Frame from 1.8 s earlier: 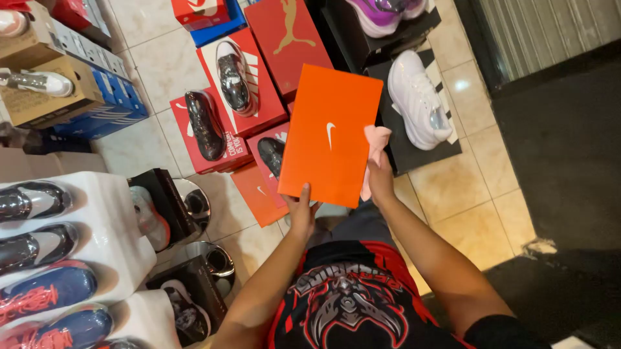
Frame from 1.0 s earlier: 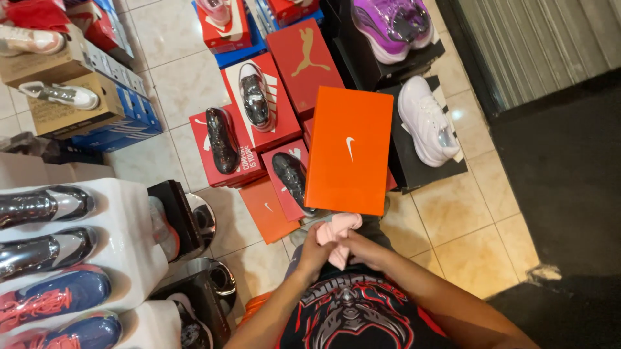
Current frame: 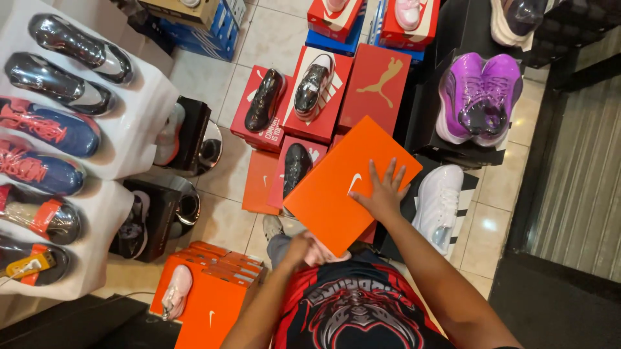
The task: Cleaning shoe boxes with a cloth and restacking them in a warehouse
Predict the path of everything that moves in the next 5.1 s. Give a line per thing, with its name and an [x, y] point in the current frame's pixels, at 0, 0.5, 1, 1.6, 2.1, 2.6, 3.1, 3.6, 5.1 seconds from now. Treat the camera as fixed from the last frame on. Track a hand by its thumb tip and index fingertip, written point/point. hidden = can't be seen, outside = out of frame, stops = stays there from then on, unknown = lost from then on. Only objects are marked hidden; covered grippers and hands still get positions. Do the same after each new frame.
orange Nike shoe box: [353, 184] [374, 183] [444, 176] [483, 178] [478, 187] [464, 181] [455, 186] [444, 150] [393, 165]
pink cloth: [322, 253] [300, 226] [405, 240] [560, 166] [504, 189] [526, 209] [470, 227] [425, 170] [388, 138]
left hand: [313, 240]/[317, 235] [300, 211]/[311, 196] [408, 245]/[436, 247] [573, 184]/[589, 161] [512, 203]/[528, 190] [525, 229]/[551, 220] [463, 244]/[476, 247] [424, 158]/[427, 133] [347, 155]/[332, 136]
right hand: [350, 193]/[371, 161] [383, 180]/[405, 162] [483, 221]/[546, 215] [548, 259]/[587, 244] [550, 276]/[579, 251] [536, 266]/[562, 243] [517, 264]/[532, 256] [420, 181]/[448, 145] [378, 120]/[367, 110]

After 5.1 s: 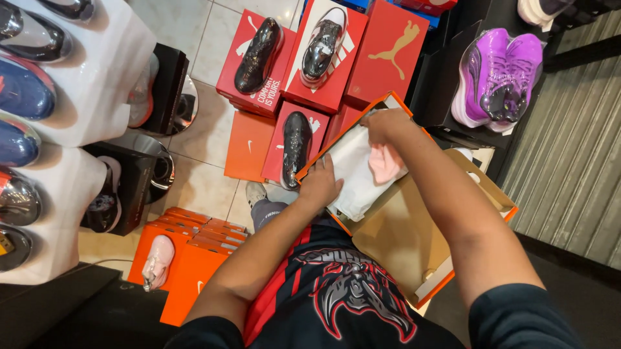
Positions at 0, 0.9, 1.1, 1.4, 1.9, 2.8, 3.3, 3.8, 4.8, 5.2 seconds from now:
orange Nike shoe box: [388, 194] [396, 193] [398, 200] [418, 204] [441, 207] [411, 170] [373, 167] [322, 186] [235, 296] [219, 284]
pink cloth: [384, 162] [389, 164] [386, 167] [508, 272] [495, 313] [410, 204] [436, 173] [415, 210] [285, 286] [266, 278]
left hand: [341, 180]/[326, 155] [337, 187]/[324, 167] [342, 186]/[324, 167] [336, 177]/[331, 160] [341, 167]/[344, 167] [361, 173]/[359, 161] [328, 199]/[305, 192] [284, 207]/[273, 191] [219, 335]/[229, 335] [202, 317]/[213, 319]
right hand: [377, 143]/[364, 126] [380, 136]/[367, 126] [384, 139]/[371, 122] [515, 234]/[502, 223] [517, 283]/[518, 268] [429, 183]/[459, 192] [450, 139]/[467, 125] [410, 175]/[415, 159] [272, 272]/[269, 252] [255, 264]/[256, 245]

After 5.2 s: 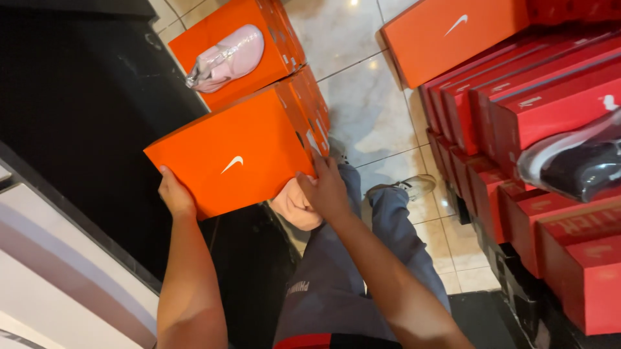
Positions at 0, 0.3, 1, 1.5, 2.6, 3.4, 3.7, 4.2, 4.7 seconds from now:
orange Nike shoe box: [231, 157] [238, 148] outside stops
orange Nike shoe box: [454, 31] [454, 31] [454, 31] [383, 133] [344, 165] [464, 173] outside outside outside
pink cloth: [295, 205] [298, 201] [360, 196] [364, 235] [373, 181] outside outside outside outside
left hand: [162, 160]/[169, 164] [166, 157]/[169, 165] [311, 180]/[291, 162] [347, 157]/[324, 165] [310, 166]/[300, 166] [477, 195]/[389, 184] outside outside outside
right hand: [297, 176]/[311, 150] [299, 174]/[314, 148] [376, 173]/[378, 159] [371, 217]/[366, 209] [382, 159]/[381, 161] outside outside outside outside

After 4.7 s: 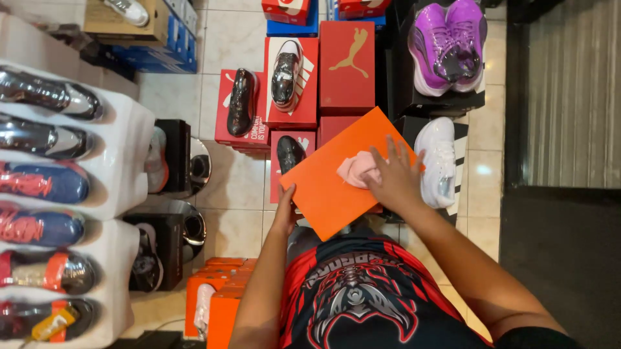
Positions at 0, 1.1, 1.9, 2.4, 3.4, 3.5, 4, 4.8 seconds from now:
orange Nike shoe box: [347, 174] [341, 164] [318, 168] [318, 152] [332, 179] [331, 177] [342, 170] [350, 150]
pink cloth: [357, 169] [339, 136] [388, 166] [365, 192] [368, 115] [368, 112] [330, 151] [315, 124]
left hand: [295, 180]/[279, 184] [284, 170]/[271, 169] [276, 195]/[271, 191] [281, 192]/[276, 188] [282, 200]/[265, 183] [282, 197]/[263, 179] [291, 177]/[279, 172] [334, 108]/[330, 108]
right hand: [365, 176]/[373, 150] [310, 153]/[317, 152] [373, 181]/[399, 160] [376, 169]/[378, 158] [363, 103]/[356, 93] [361, 103]/[356, 93] [316, 183]/[303, 161] [362, 143]/[376, 120]

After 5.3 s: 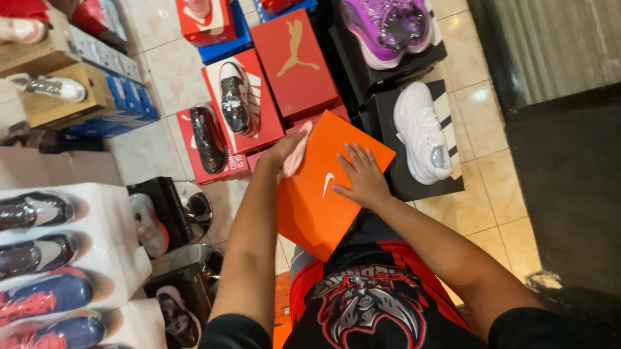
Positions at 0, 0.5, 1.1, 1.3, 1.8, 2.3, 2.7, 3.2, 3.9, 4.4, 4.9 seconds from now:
orange Nike shoe box: [328, 184] [328, 179] [316, 180] [309, 179] [365, 171] [373, 166] [377, 164] [376, 170] [369, 161] [351, 157] [322, 186]
pink cloth: [295, 152] [265, 213] [256, 224] [251, 224] [357, 243] [387, 173] [392, 211] [408, 216] [405, 198] [260, 227] [317, 269]
left hand: [330, 121]/[322, 130] [265, 197]/[263, 193] [246, 206]/[248, 204] [243, 211]/[243, 205] [366, 234]/[375, 214] [396, 158]/[403, 143] [397, 215]/[412, 189] [424, 219]/[438, 190] [427, 203]/[440, 178] [225, 228]/[239, 233] [299, 225]/[293, 225]
right hand: [331, 188]/[338, 154] [330, 183]/[337, 150] [330, 130]/[334, 115] [341, 121]/[340, 114] [450, 138]/[451, 120] [456, 151]/[446, 141] [463, 147]/[447, 137] [463, 148]/[445, 139] [462, 147]/[442, 139] [408, 122]/[400, 100] [345, 156]/[350, 128]

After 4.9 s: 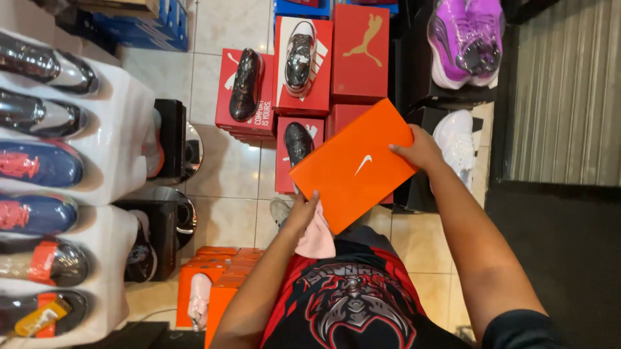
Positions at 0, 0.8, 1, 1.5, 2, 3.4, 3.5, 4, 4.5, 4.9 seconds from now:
orange Nike shoe box: [357, 165] [278, 261] [286, 303] outside outside outside outside outside outside hidden
pink cloth: [315, 236] [273, 344] outside outside outside outside outside [395, 266] [405, 236] [422, 226]
black plastic-wrapped sneaker: [299, 145] [299, 145] [299, 145] [299, 145] [299, 145] [299, 145] [299, 145] [299, 145] [321, 164] [337, 155]
left hand: [321, 188]/[312, 189] [246, 306]/[255, 302] [267, 340]/[279, 337] outside outside outside/[296, 329] outside/[313, 328] [333, 255]/[322, 247] [334, 194]/[307, 179] [343, 184]/[318, 165]
right hand: [390, 149]/[405, 129] [308, 229]/[305, 205] [305, 271]/[303, 245] outside/[297, 330] outside outside/[297, 332] outside/[321, 321] [386, 272]/[385, 242] [399, 234]/[407, 213] [416, 222]/[432, 206]

